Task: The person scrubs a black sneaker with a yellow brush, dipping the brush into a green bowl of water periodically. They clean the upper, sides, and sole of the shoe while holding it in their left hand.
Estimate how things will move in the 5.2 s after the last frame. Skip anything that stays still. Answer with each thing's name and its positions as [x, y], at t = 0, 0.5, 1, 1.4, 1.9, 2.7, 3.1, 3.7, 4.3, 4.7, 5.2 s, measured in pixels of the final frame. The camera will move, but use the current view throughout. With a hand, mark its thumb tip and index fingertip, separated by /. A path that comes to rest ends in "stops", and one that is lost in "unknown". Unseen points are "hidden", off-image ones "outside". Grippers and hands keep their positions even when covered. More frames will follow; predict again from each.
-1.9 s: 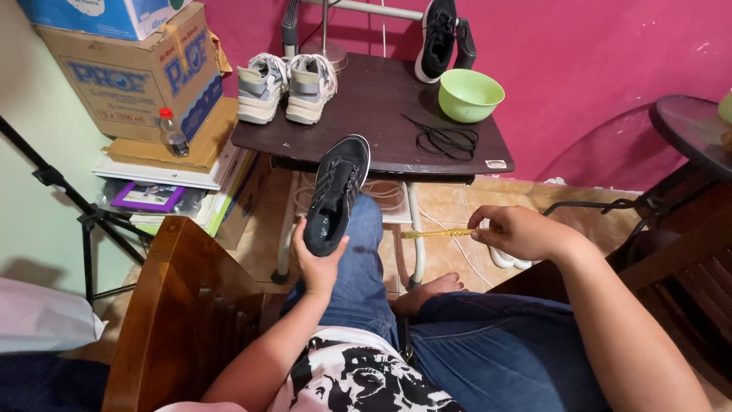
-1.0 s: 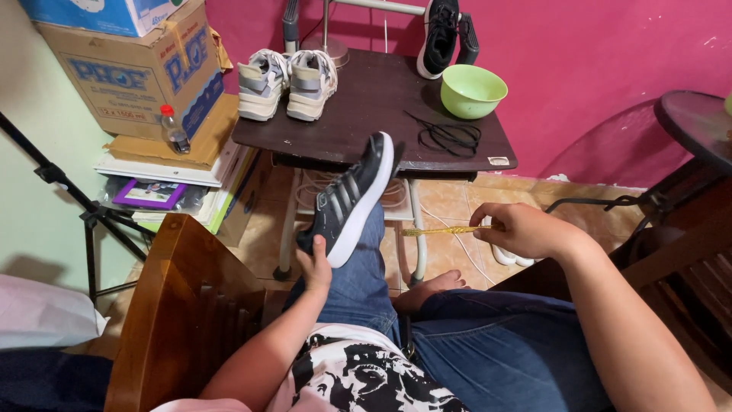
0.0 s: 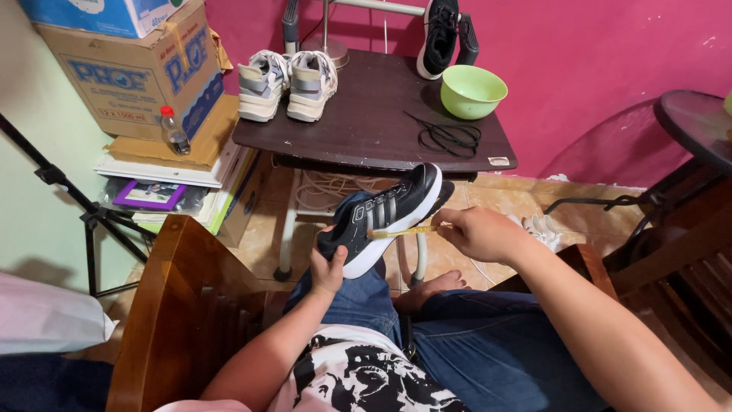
black sneaker without laces: [380, 219] [378, 218] [378, 216] [379, 218] [377, 214] [374, 213] [376, 211] [370, 211] [364, 203] [356, 196] [361, 172]
yellow toothbrush: [415, 230] [416, 214] [413, 213] [414, 211] [414, 214] [396, 228] [412, 202] [407, 208] [411, 209] [403, 225] [461, 156]
left hand: [344, 246]/[334, 227] [342, 245]/[332, 227] [343, 244]/[331, 227] [346, 246]/[335, 227] [346, 244]/[333, 225] [349, 247]/[327, 225] [349, 247]/[328, 225] [343, 243]/[324, 225] [324, 237]/[324, 228] [320, 234]/[320, 225] [328, 212]/[318, 212]
right hand: [442, 231]/[438, 226] [443, 224]/[442, 217] [440, 222]/[437, 218] [442, 224]/[439, 218] [440, 228]/[438, 223] [422, 241]/[421, 240] [434, 227]/[437, 226] [438, 224]/[435, 219] [440, 219]/[439, 214] [434, 234]/[428, 230] [486, 181]/[477, 168]

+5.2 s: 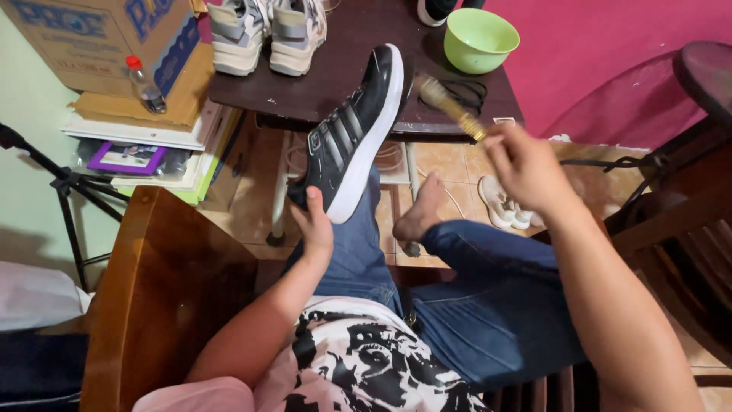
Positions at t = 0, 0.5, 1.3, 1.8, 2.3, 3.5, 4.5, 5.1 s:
black sneaker without laces: [351, 135] [368, 34] [377, 69] [377, 72] [377, 64] [361, 44] [354, 58] [349, 53]
yellow toothbrush: [463, 118] [524, 46] [514, 14] outside [510, 34] [441, 138] [416, 110] [388, 67]
left hand: [316, 181]/[305, 180] [357, 100]/[311, 67] [358, 96]/[330, 70] [359, 98]/[327, 75] [361, 93]/[331, 64] [324, 35]/[306, 19] [321, 110]/[299, 43] [315, 98]/[292, 40]
right hand: [489, 147]/[480, 131] [536, 86]/[543, 72] [527, 18]/[522, 16] [558, 7]/outside [522, 59]/[526, 41] [443, 182]/[440, 169] [435, 142]/[427, 135] [407, 86]/[401, 73]

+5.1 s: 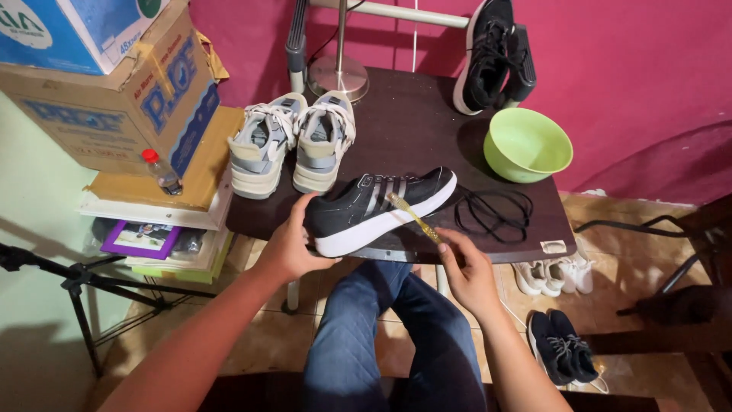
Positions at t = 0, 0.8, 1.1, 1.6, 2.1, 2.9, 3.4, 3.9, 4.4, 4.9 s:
yellow toothbrush: [421, 223] [402, 224] [397, 225] [406, 217] [401, 205] [404, 232] [394, 251] [394, 266] [412, 250] [425, 258]
right hand: [443, 248]/[436, 232] [421, 251]/[418, 235] [417, 254]/[408, 239] [429, 242]/[418, 227] [426, 233]/[418, 218] [427, 256]/[421, 240] [414, 284]/[410, 268] [408, 295]/[404, 279] [422, 281]/[421, 265] [433, 286]/[434, 276]

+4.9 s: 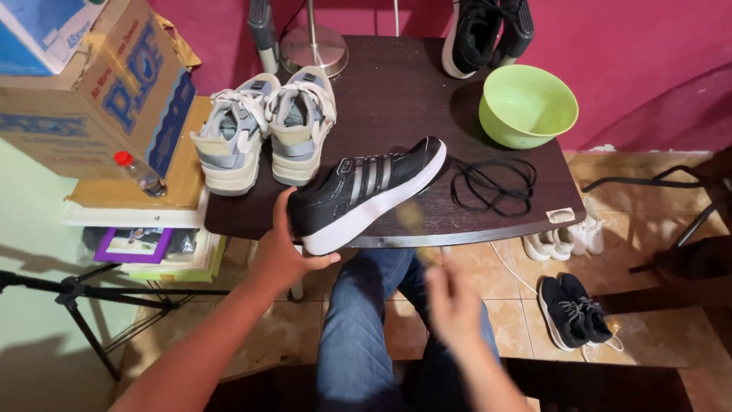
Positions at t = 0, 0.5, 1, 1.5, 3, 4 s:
yellow toothbrush: [423, 244] [552, 110] [565, 109] [554, 143] [401, 244] [408, 234]
right hand: [434, 273]/[435, 262] [562, 121]/[562, 112] [585, 126]/[580, 120] [564, 173]/[563, 160] [417, 281]/[414, 258] [422, 274]/[416, 251]

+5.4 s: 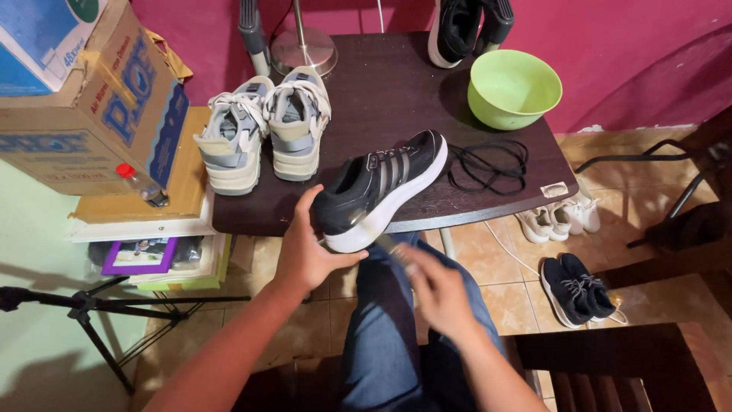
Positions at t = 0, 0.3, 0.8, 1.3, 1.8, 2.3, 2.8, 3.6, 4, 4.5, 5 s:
black sneaker without laces: [380, 189] [380, 193] [379, 194] [381, 195] [379, 197] [378, 194] [376, 195] [377, 201] stops
yellow toothbrush: [387, 244] [401, 209] [406, 213] [411, 221] [436, 230] [469, 245] [409, 238] [379, 237] [389, 231] [378, 246] [393, 263]
left hand: [366, 250]/[317, 178] [369, 254]/[319, 178] [369, 257]/[317, 181] [368, 260]/[315, 180] [362, 263]/[318, 189] [360, 259]/[316, 183] [361, 261]/[310, 179] [367, 268]/[316, 184] [367, 273]/[316, 188] [366, 274]/[317, 193] [373, 275]/[328, 197]
right hand: [412, 269]/[399, 249] [427, 243]/[416, 222] [427, 249]/[417, 232] [427, 252]/[419, 243] [447, 259]/[445, 239] [471, 277]/[461, 260] [429, 258]/[423, 247] [401, 260]/[394, 251] [417, 258]/[412, 248] [411, 271]/[404, 261] [427, 287]/[421, 282]

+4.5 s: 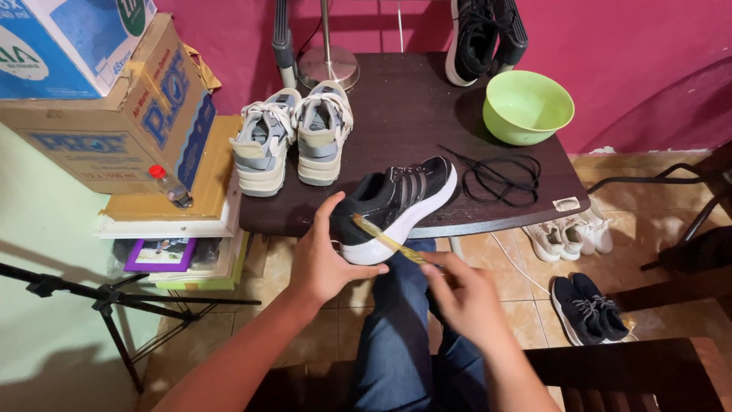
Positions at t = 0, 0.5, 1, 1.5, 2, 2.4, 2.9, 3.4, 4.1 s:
black sneaker without laces: [393, 207] [394, 206] [385, 201] [387, 193] [387, 187] [389, 190] [393, 192] [387, 190] [372, 183]
yellow toothbrush: [396, 246] [410, 263] [406, 247] [422, 240] [404, 260] [416, 244] [403, 258] [412, 236] [395, 232]
left hand: [384, 273]/[340, 195] [390, 274]/[350, 199] [379, 266]/[333, 198] [381, 256]/[330, 194] [381, 249]/[331, 195] [383, 253]/[327, 195] [382, 254]/[332, 192] [379, 251]/[324, 193] [368, 230]/[308, 191]
right hand: [427, 271]/[420, 262] [442, 286]/[435, 282] [431, 267]/[422, 262] [439, 260]/[432, 262] [427, 277]/[419, 270] [435, 260]/[428, 259] [422, 275]/[414, 270] [427, 261]/[422, 254] [413, 255]/[409, 250]

